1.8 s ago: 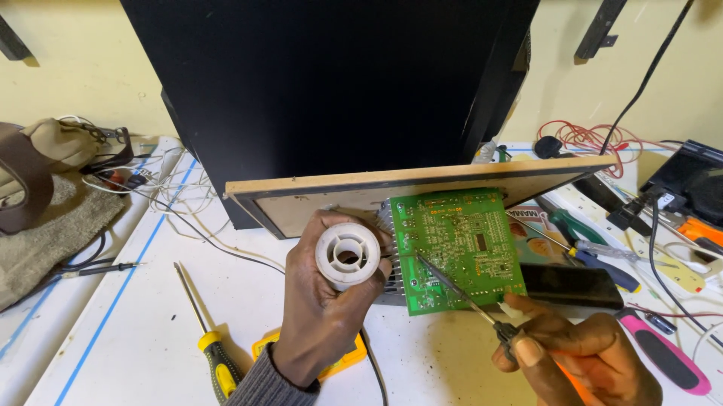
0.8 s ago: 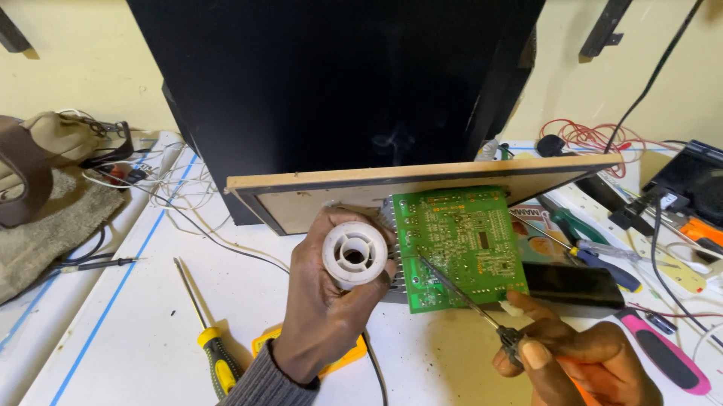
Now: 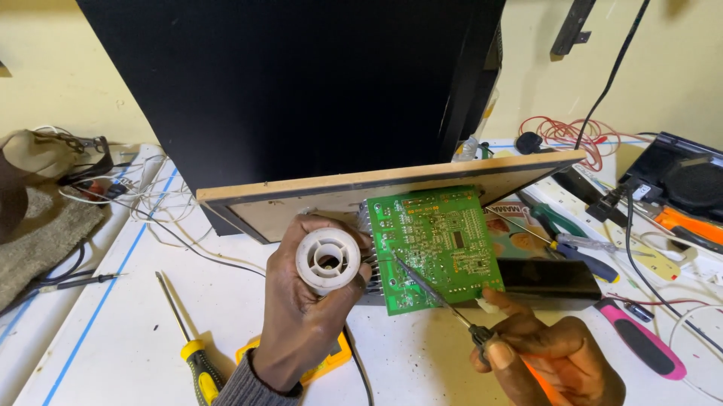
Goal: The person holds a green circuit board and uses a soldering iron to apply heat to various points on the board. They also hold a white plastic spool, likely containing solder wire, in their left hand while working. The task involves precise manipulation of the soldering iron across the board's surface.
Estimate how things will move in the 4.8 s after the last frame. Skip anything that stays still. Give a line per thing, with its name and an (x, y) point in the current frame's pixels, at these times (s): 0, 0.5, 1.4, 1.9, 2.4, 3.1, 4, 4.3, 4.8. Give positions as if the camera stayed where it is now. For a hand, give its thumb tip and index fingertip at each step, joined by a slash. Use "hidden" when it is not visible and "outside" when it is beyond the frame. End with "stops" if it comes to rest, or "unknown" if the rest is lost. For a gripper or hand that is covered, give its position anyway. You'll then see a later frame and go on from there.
soldering iron with glowing orange handle: (481, 336) (482, 338) (489, 347) (487, 348) (487, 350) (492, 351) (489, 357) (504, 355) (499, 360)
left hand: (370, 270)/(351, 244) (366, 273)/(351, 245) (367, 282)/(355, 250) (369, 279)/(353, 248) (368, 282)/(355, 250) (367, 284)/(358, 249) (367, 287)/(360, 255) stops
right hand: (498, 344)/(506, 359) (502, 341)/(511, 360) (511, 353)/(517, 367) (507, 361)/(509, 363) (507, 363)/(510, 366) (517, 362)/(518, 367) (511, 369)/(501, 374) (528, 359)/(529, 380) (520, 366)/(520, 397)

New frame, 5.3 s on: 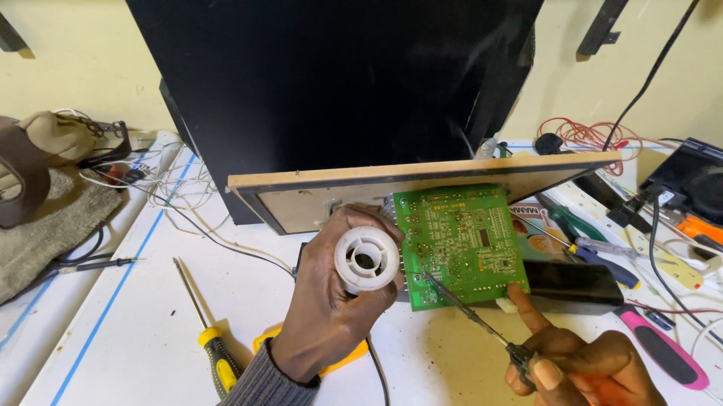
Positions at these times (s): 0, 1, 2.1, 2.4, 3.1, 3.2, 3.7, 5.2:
white plastic solder spool: (366, 258) (369, 260) (372, 263) (372, 262) (371, 263) (372, 267) (377, 268) (381, 269)
soldering iron with glowing orange handle: (519, 355) (520, 360) (526, 364) (524, 366) (536, 360) (531, 358) (525, 359) (521, 348)
right hand: (546, 370)/(558, 387) (544, 375)/(541, 381) (547, 376)/(541, 393) (537, 384)/(548, 381) (554, 371)/(545, 388) (551, 371)/(545, 391) (544, 370)/(535, 390) (543, 357)/(515, 360)

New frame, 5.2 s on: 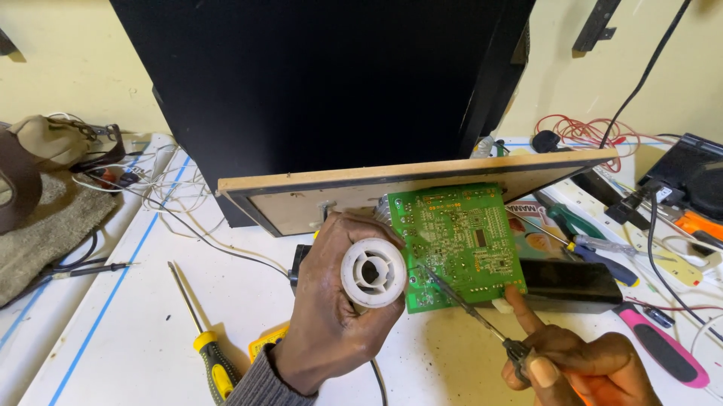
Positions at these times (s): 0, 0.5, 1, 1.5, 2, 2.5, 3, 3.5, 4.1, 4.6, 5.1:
white plastic solder spool: (373, 273) (374, 272) (353, 255) (354, 250) (362, 239) (360, 244) (366, 247) (369, 243) (373, 243) (373, 244) (364, 241)
soldering iron with glowing orange handle: (516, 351) (518, 351) (546, 347) (523, 288) (513, 303) (497, 291) (509, 273) (528, 215) (522, 225) stops
left hand: (401, 286)/(394, 259) (401, 283)/(395, 256) (398, 269)/(382, 236) (394, 259)/(381, 219) (398, 248)/(384, 216) (395, 251)/(378, 221) (405, 244)/(382, 218) (406, 241)/(384, 216) (407, 243)/(386, 217) (408, 242)/(387, 218) (403, 238)/(375, 210)
right hand: (539, 360)/(511, 363) (536, 359)/(513, 363) (573, 357)/(574, 376) (532, 320)/(550, 292) (528, 316)/(532, 309) (515, 312)/(509, 299) (527, 279)/(528, 271) (550, 211)/(551, 212) (546, 223)/(545, 224) stops

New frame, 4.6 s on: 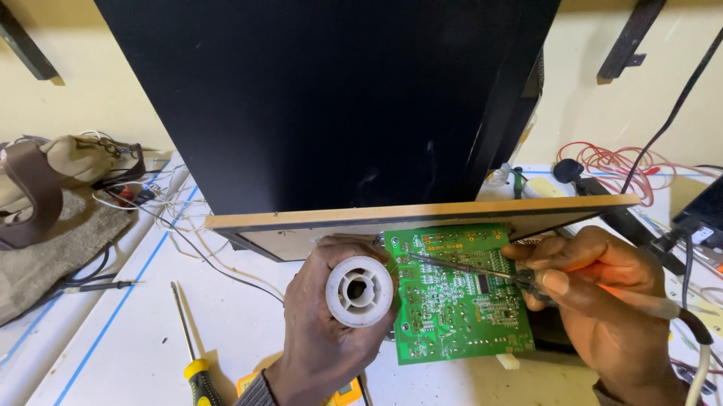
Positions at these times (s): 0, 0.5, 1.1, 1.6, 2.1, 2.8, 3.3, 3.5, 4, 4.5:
soldering iron with glowing orange handle: (528, 280) (526, 277) (524, 277) (524, 277) (536, 277) (502, 313) (505, 310) (503, 309) (508, 304) (518, 316)
left hand: (396, 290)/(374, 264) (391, 286)/(361, 256) (390, 286)/(366, 255) (394, 286)/(370, 255) (390, 283)/(361, 255) (390, 284)/(364, 254) (392, 283)/(364, 251) (392, 283)/(365, 253) (390, 276)/(360, 251) (393, 279)/(368, 250)
right hand: (554, 277)/(551, 280) (555, 274)/(550, 272) (555, 273)/(548, 273) (553, 274)/(546, 270) (569, 272)/(563, 277) (530, 313)/(533, 323) (521, 305)/(540, 324) (522, 306)/(541, 326) (529, 308)/(535, 295) (544, 329)/(528, 305)

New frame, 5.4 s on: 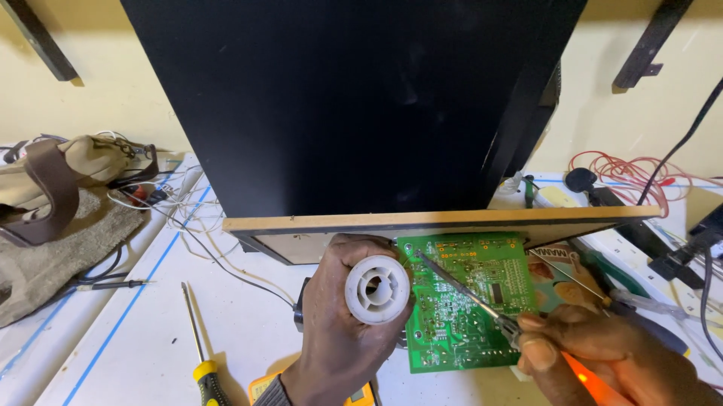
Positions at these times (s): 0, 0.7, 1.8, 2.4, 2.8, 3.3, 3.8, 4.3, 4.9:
white plastic solder spool: (377, 290) (374, 291) (377, 289) (380, 291) (384, 299) (396, 299) stops
soldering iron with glowing orange handle: (509, 327) (540, 316) (532, 307) (532, 306) (531, 305) (532, 307) (531, 305) (538, 311) (533, 314)
left hand: (411, 291)/(389, 261) (411, 287)/(386, 261) (415, 283)/(395, 266) (420, 287)/(399, 266) (422, 292)/(396, 276) (426, 287)/(404, 277) stops
right hand: (525, 338)/(526, 328) (572, 323)/(572, 328) (561, 306)/(559, 301) (564, 306)/(557, 300) (563, 305)/(557, 297) (562, 306)/(552, 295) (563, 309)/(548, 293) (573, 310)/(559, 299) (562, 320)/(546, 305)

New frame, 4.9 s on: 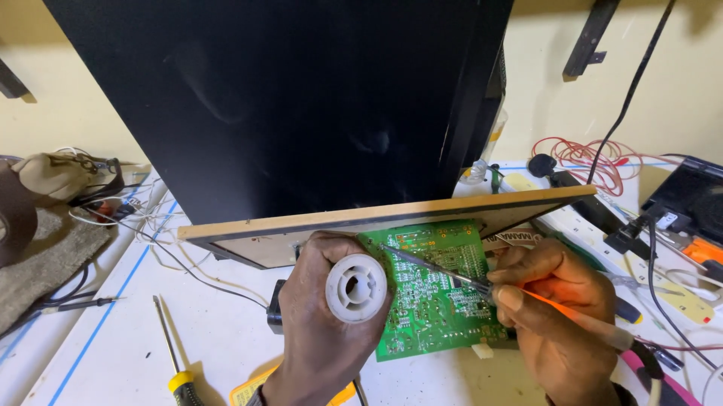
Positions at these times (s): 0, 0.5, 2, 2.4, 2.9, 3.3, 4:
white plastic solder spool: (356, 289) (355, 288) (330, 288) (317, 288) (318, 297) (358, 371) (336, 353)
soldering iron with glowing orange handle: (486, 290) (486, 290) (489, 292) (531, 283) (556, 248) (472, 285) (564, 291)
left hand: (387, 276)/(366, 269) (389, 277)/(365, 269) (372, 277)/(339, 262) (367, 280)/(331, 264) (370, 278)/(334, 269) (429, 345)/(400, 352) (401, 322)/(373, 322)
right hand: (510, 293)/(498, 281) (511, 296)/(498, 283) (520, 299)/(506, 282) (569, 293)/(565, 283) (569, 284)/(582, 256) (452, 335)/(454, 299) (502, 296)/(501, 328)

